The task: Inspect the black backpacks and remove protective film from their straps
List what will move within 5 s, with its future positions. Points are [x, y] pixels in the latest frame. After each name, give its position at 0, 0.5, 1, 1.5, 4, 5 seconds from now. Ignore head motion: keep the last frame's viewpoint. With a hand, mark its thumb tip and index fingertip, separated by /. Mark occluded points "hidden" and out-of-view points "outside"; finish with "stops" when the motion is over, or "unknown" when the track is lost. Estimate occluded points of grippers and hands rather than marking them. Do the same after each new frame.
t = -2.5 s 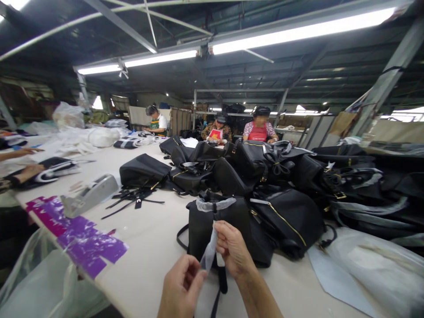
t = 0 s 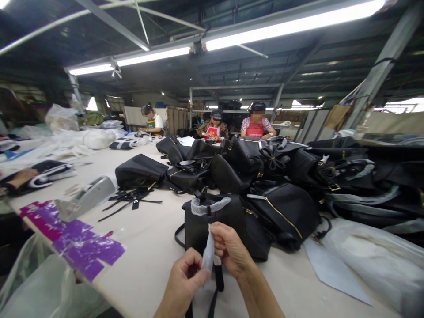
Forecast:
black backpack with gold clasp and wrapped handle: [216, 226] [216, 225] [218, 227] [218, 225] hidden [224, 223]
translucent protective film strip: [209, 254] [207, 257] [213, 250] [218, 251] hidden [212, 248]
left hand: [210, 270]/[199, 276] [205, 261]/[203, 274] [215, 267]/[214, 271] [218, 273]/[227, 274] unknown
right hand: [208, 227]/[216, 233] [210, 227]/[217, 233] [210, 228]/[219, 236] [217, 226]/[225, 238] outside unknown

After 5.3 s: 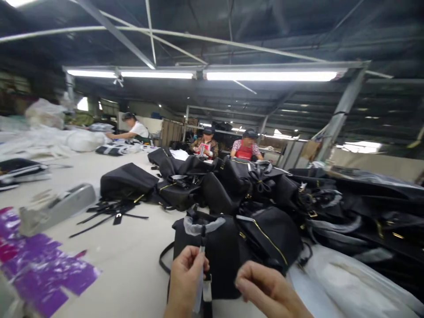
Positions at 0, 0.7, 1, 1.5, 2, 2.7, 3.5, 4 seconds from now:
left hand: [211, 250]/[206, 262] [203, 250]/[204, 266] [202, 247]/[202, 261] [200, 251]/[191, 256] [198, 255]/[188, 255] [194, 259]/[192, 265] [200, 271]/[204, 274] [201, 269]/[194, 269]
right hand: [228, 273]/[234, 290] [204, 253]/[209, 265] [205, 254]/[208, 265] [205, 256]/[209, 259] [202, 258]/[204, 271] [199, 253]/[205, 264] [201, 252]/[202, 265] [198, 261]/[198, 265]

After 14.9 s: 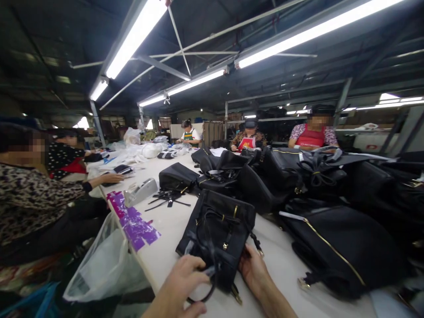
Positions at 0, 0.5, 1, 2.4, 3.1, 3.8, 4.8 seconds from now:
black backpack with gold clasp and wrapped handle: [217, 237] [217, 238] [215, 223] [243, 240] [241, 238] [240, 242] [239, 241]
left hand: [202, 308]/[210, 287] [189, 281]/[194, 281] [208, 204]/[202, 209] [232, 238]/[228, 249] [236, 246]/[230, 256] [234, 245]/[229, 255] [241, 254]/[236, 254]
right hand: [240, 243]/[239, 244] [234, 241]/[231, 238] [252, 228]/[248, 212] [265, 223]/[264, 219] [264, 222]/[264, 221] [261, 224]/[262, 224] [265, 233]/[270, 218]

